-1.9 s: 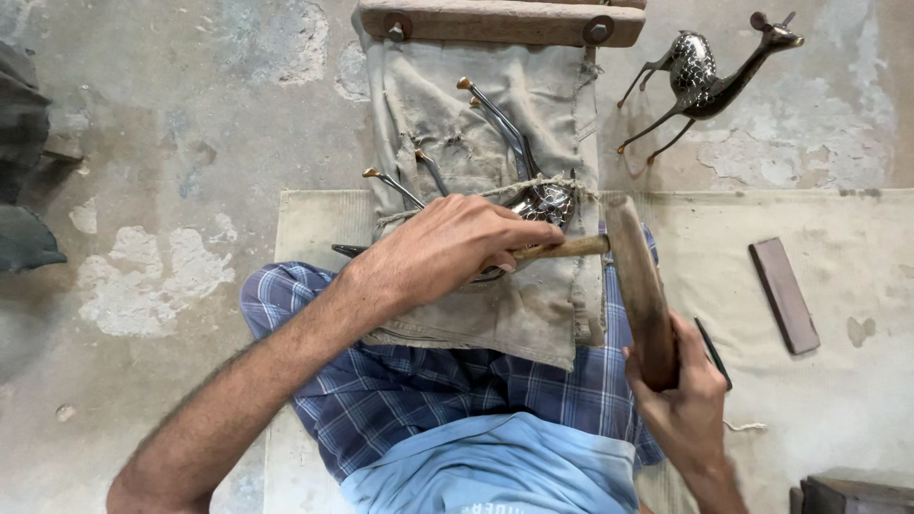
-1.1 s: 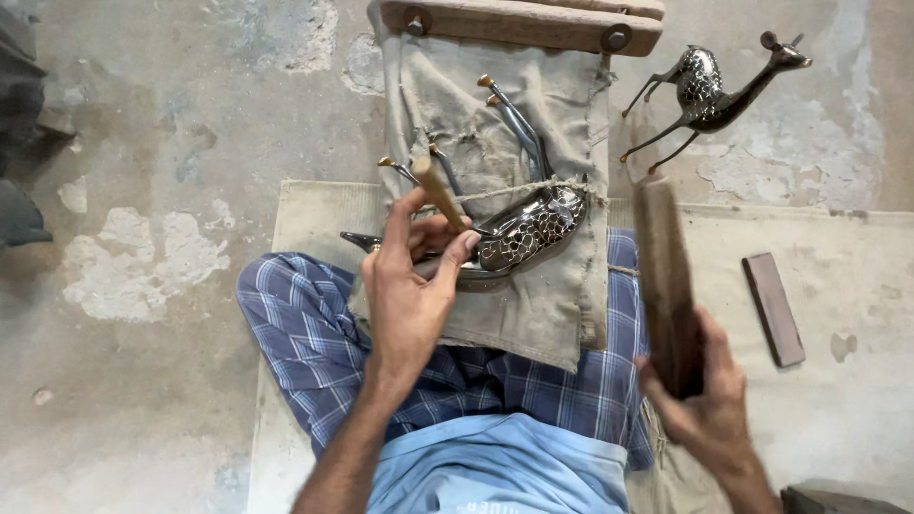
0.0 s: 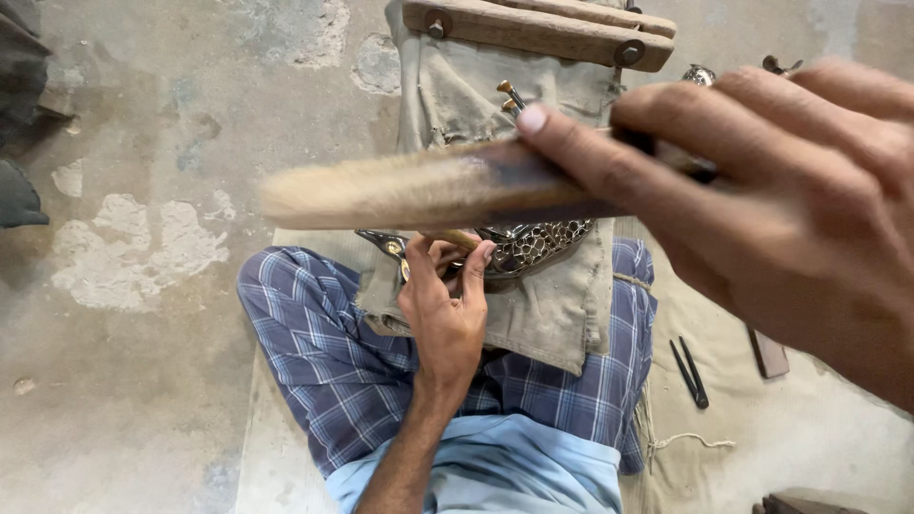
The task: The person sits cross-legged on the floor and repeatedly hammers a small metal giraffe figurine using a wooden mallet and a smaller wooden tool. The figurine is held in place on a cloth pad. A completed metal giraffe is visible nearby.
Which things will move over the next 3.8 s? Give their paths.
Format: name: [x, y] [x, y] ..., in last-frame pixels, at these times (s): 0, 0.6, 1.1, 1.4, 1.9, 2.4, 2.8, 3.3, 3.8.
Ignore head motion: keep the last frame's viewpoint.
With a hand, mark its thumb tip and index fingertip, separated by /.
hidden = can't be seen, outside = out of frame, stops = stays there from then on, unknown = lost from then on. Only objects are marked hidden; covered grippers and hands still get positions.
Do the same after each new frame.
flat wooden mallet: [493, 183] [627, 112] [660, 228] [725, 229] [753, 211] [703, 133] [601, 128] [555, 130] [561, 121]
small wooden-handled chisel: [456, 238] [498, 208] [547, 225] [552, 233] [533, 233] [512, 205] [472, 204] [457, 214] [451, 205]
left hand: [489, 246]/[457, 232] [499, 234]/[493, 184] [508, 259]/[549, 210] [507, 260]/[552, 225] [504, 260]/[531, 210] [507, 242]/[509, 188] [495, 235]/[468, 190] [486, 240]/[455, 208] [480, 230]/[445, 197]
right hand: [641, 202]/[542, 125] [706, 205]/[712, 97] [697, 289]/[708, 224] [730, 266]/[758, 215] [742, 266]/[786, 191] [748, 210]/[739, 116] [701, 142]/[635, 73] [656, 120]/[583, 76] [684, 115]/[581, 75]

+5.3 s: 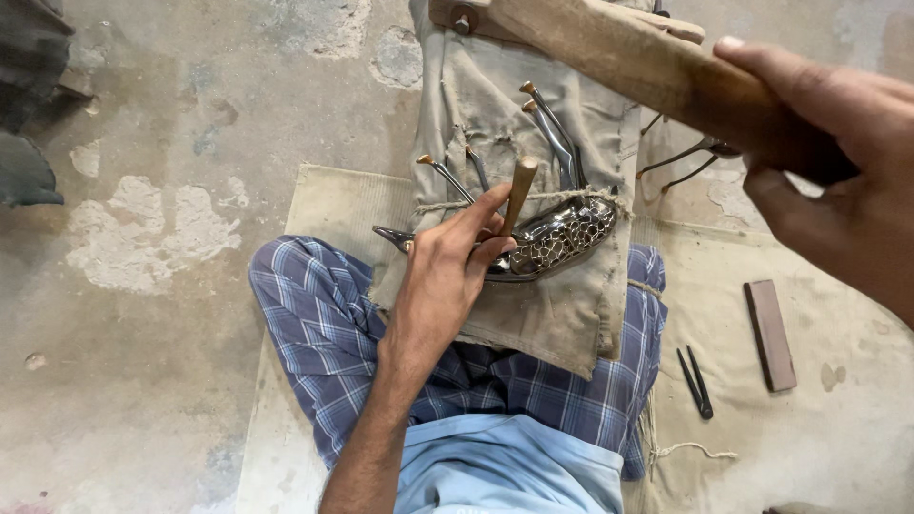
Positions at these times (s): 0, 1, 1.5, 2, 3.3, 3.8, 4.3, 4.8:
flat wooden mallet: [683, 83] [615, 126] [626, 89] [679, 101] [659, 294] [699, 289] [656, 244] [649, 146]
small wooden-handled chisel: [516, 204] [477, 200] [479, 198] [510, 204] [572, 262] [521, 181] [504, 193] [497, 193]
left hand: [511, 242]/[509, 179] [496, 237]/[474, 194] [499, 237]/[477, 195] [504, 243]/[506, 181] [517, 278]/[574, 247] [517, 230]/[518, 168] [518, 235]/[502, 178] [507, 236]/[492, 181]
right hand: [756, 162]/[717, 56] [724, 144]/[649, 77] [714, 138]/[645, 72] [751, 168]/[721, 69] [674, 337]/[708, 303] [679, 340]/[714, 300] [687, 300]/[685, 234] [735, 174]/[705, 96]

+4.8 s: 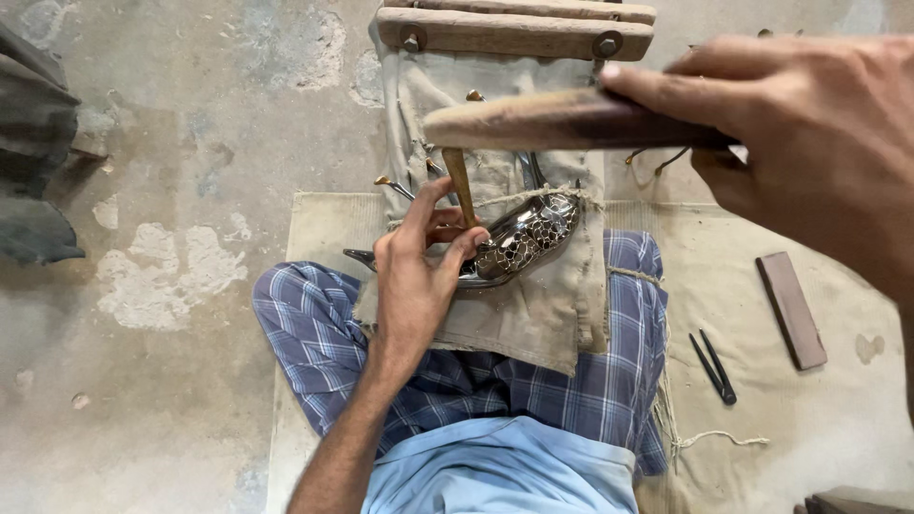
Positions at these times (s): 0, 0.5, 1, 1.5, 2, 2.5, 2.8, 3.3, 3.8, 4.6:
flat wooden mallet: [593, 121] [583, 116] [572, 92] [619, 132] [708, 130] [751, 177] [752, 209] [655, 201] [627, 167] [615, 150]
small wooden-handled chisel: [461, 190] [460, 191] [456, 193] [482, 187] [523, 198] [495, 194] [515, 199] [526, 209] [494, 202] [479, 208]
left hand: [478, 230]/[455, 179] [481, 231]/[454, 183] [486, 234]/[451, 185] [496, 230]/[477, 175] [496, 239]/[523, 179] [498, 229]/[500, 172] [507, 242]/[509, 182] [506, 244]/[525, 185] [490, 238]/[491, 184] [493, 244]/[470, 197]
right hand: [688, 136]/[633, 62] [686, 132]/[608, 80] [684, 129]/[608, 69] [701, 153]/[651, 78] [728, 209]/[734, 129] [714, 253]/[749, 184] [595, 296]/[608, 263] [708, 253]/[696, 189] [710, 209]/[682, 147] [699, 193]/[647, 123]

